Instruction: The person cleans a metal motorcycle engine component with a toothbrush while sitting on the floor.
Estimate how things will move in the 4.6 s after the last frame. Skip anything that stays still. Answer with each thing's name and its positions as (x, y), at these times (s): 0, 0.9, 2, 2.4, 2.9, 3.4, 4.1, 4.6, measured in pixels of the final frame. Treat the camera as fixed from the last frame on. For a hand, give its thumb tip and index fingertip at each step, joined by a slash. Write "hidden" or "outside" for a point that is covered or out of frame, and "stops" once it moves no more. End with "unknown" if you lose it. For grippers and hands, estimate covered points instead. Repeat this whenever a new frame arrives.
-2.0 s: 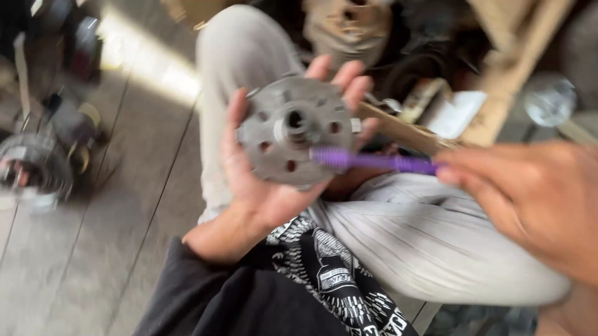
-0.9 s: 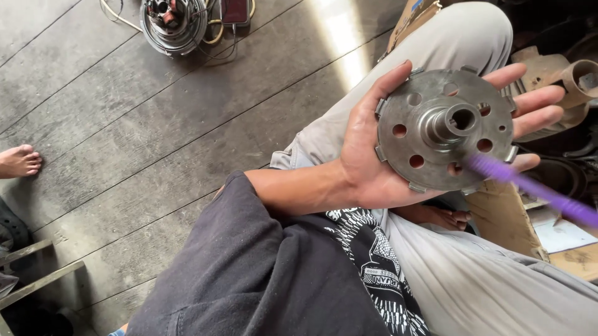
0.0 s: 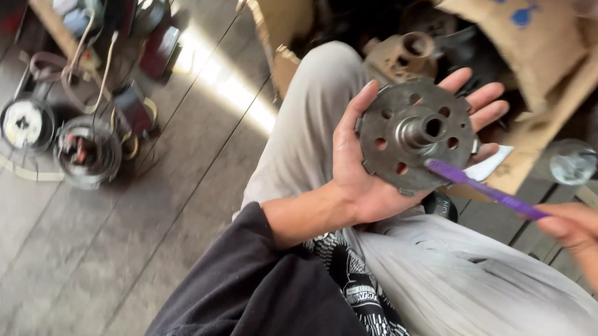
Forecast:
round perforated metal clutch plate: (417, 136) (515, 175) (489, 152) (484, 155) (473, 157) (466, 162) (488, 168) (493, 157)
purple toothbrush: (493, 194) (547, 248) (509, 224) (518, 235) (506, 217) (523, 211) (536, 215) (553, 220)
left hand: (379, 83)/(470, 71) (501, 117)/(572, 129) (464, 96)/(544, 92) (458, 101)/(531, 103) (455, 106)/(521, 110) (451, 110)/(514, 112) (472, 112)/(534, 115) (478, 104)/(540, 105)
right hand: (553, 191)/(549, 186) (583, 271)/(560, 261) (557, 248)/(542, 239) (553, 257)/(540, 243) (567, 251)/(545, 257) (582, 247)/(558, 250) (582, 243)/(568, 243) (585, 246)/(577, 238)

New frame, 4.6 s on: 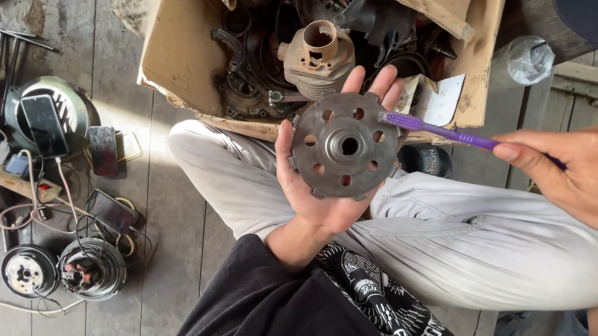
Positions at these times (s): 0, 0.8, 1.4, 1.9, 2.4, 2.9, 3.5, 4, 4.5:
round perforated metal clutch plate: (345, 146) (314, 136) (308, 137) (311, 136) (324, 139) (330, 141) (345, 138) (337, 134) (339, 136)
purple toothbrush: (462, 138) (424, 150) (428, 125) (422, 148) (412, 152) (429, 128) (438, 128) (429, 147) (410, 166)
left hand: (288, 122)/(359, 69) (261, 122)/(316, 63) (252, 124)/(302, 66) (256, 118)/(307, 65) (270, 121)/(326, 70) (279, 119)/(338, 71) (297, 113)/(358, 69) (286, 111)/(347, 66) (291, 112)/(349, 71)
right hand: (498, 148)/(490, 142) (475, 156)/(475, 157) (474, 134)/(469, 143) (463, 145)/(455, 150) (459, 140)/(451, 152) (475, 134)/(468, 149) (485, 138)/(474, 153) (477, 147)/(470, 162) (468, 155)/(458, 167)

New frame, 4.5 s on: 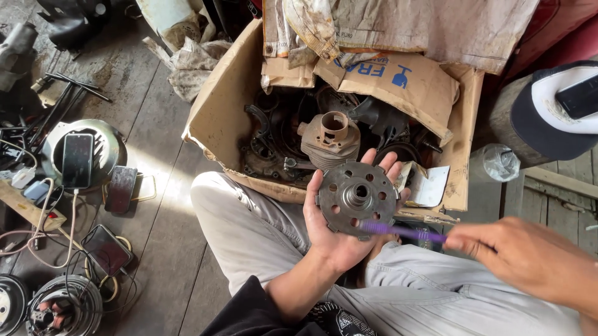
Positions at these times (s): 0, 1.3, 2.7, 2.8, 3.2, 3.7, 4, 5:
round perforated metal clutch plate: (357, 198) (352, 200) (351, 204) (347, 203) (346, 207) (346, 208) (347, 207) (353, 207)
purple toothbrush: (413, 234) (415, 233) (422, 226) (407, 242) (419, 211) (397, 251) (408, 236) (432, 211)
left hand: (320, 172)/(370, 149) (314, 177)/(362, 150) (313, 178)/(363, 152) (309, 177)/(362, 151) (308, 181)/(360, 152) (309, 181)/(361, 156) (309, 180)/(362, 154) (316, 180)/(368, 154)
right hand: (465, 231)/(456, 242) (456, 235)/(455, 247) (467, 236)/(463, 248) (460, 247)/(453, 257) (467, 228)/(453, 229) (455, 249)/(449, 263) (466, 240)/(454, 247) (478, 232)/(464, 236)

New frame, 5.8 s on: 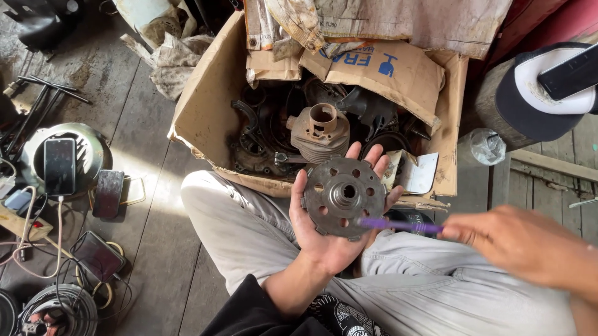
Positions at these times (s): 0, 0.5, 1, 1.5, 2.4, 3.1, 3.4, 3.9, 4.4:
purple toothbrush: (409, 227) (410, 218) (413, 196) (395, 230) (404, 222) (420, 187) (414, 205) (424, 194) (416, 208)
right hand: (455, 226)/(463, 242) (454, 220)/(459, 237) (456, 209)/(454, 224) (443, 227)/(448, 240) (448, 223)/(459, 241) (459, 202)/(460, 214) (456, 213)/(458, 219) (461, 206)/(462, 213) (459, 214)/(460, 231)

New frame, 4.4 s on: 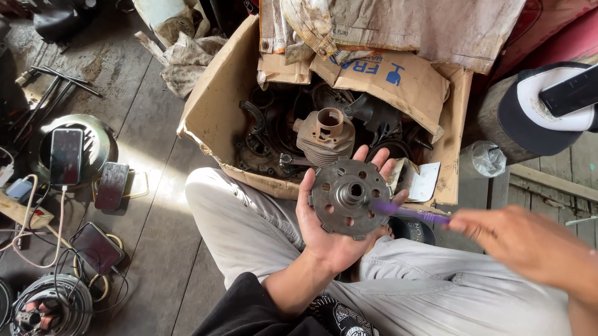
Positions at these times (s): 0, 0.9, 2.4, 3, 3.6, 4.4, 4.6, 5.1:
round perforated metal clutch plate: (350, 197) (354, 200) (363, 203) (361, 200) (368, 207) (351, 198) stops
purple toothbrush: (420, 215) (426, 230) (438, 209) (433, 207) (424, 197) (418, 216) (418, 223) (409, 238)
left hand: (312, 171)/(362, 145) (316, 173)/(368, 148) (326, 175)/(377, 152) (323, 174)/(375, 149) (334, 177)/(387, 154) (316, 175)/(365, 149) stops
right hand: (463, 223)/(462, 240) (465, 230)/(458, 243) (473, 224)/(466, 230) (471, 220)/(471, 237) (465, 210)/(467, 223) (456, 229)/(465, 250) (459, 232)/(464, 247) (457, 237)/(458, 253)

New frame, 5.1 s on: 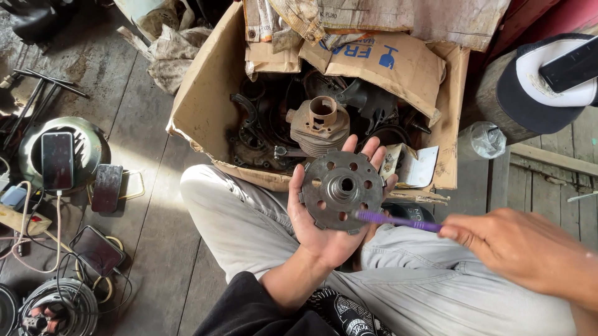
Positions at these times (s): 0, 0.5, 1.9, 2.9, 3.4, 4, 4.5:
round perforated metal clutch plate: (342, 190) (347, 194) (353, 200) (400, 231) (420, 248) (423, 255) (418, 243)
purple toothbrush: (407, 223) (423, 200) (426, 201) (421, 217) (474, 211) (475, 213) (466, 213)
left hand: (301, 168)/(353, 135) (307, 170)/(359, 139) (312, 173)/(366, 144) (369, 186)/(431, 183) (406, 202)/(466, 216) (412, 212)/(470, 222) (401, 201)/(459, 208)
right hand: (456, 220)/(458, 235) (463, 212)/(469, 229) (471, 212)/(468, 218) (469, 223)/(477, 239) (498, 213)/(493, 206) stops

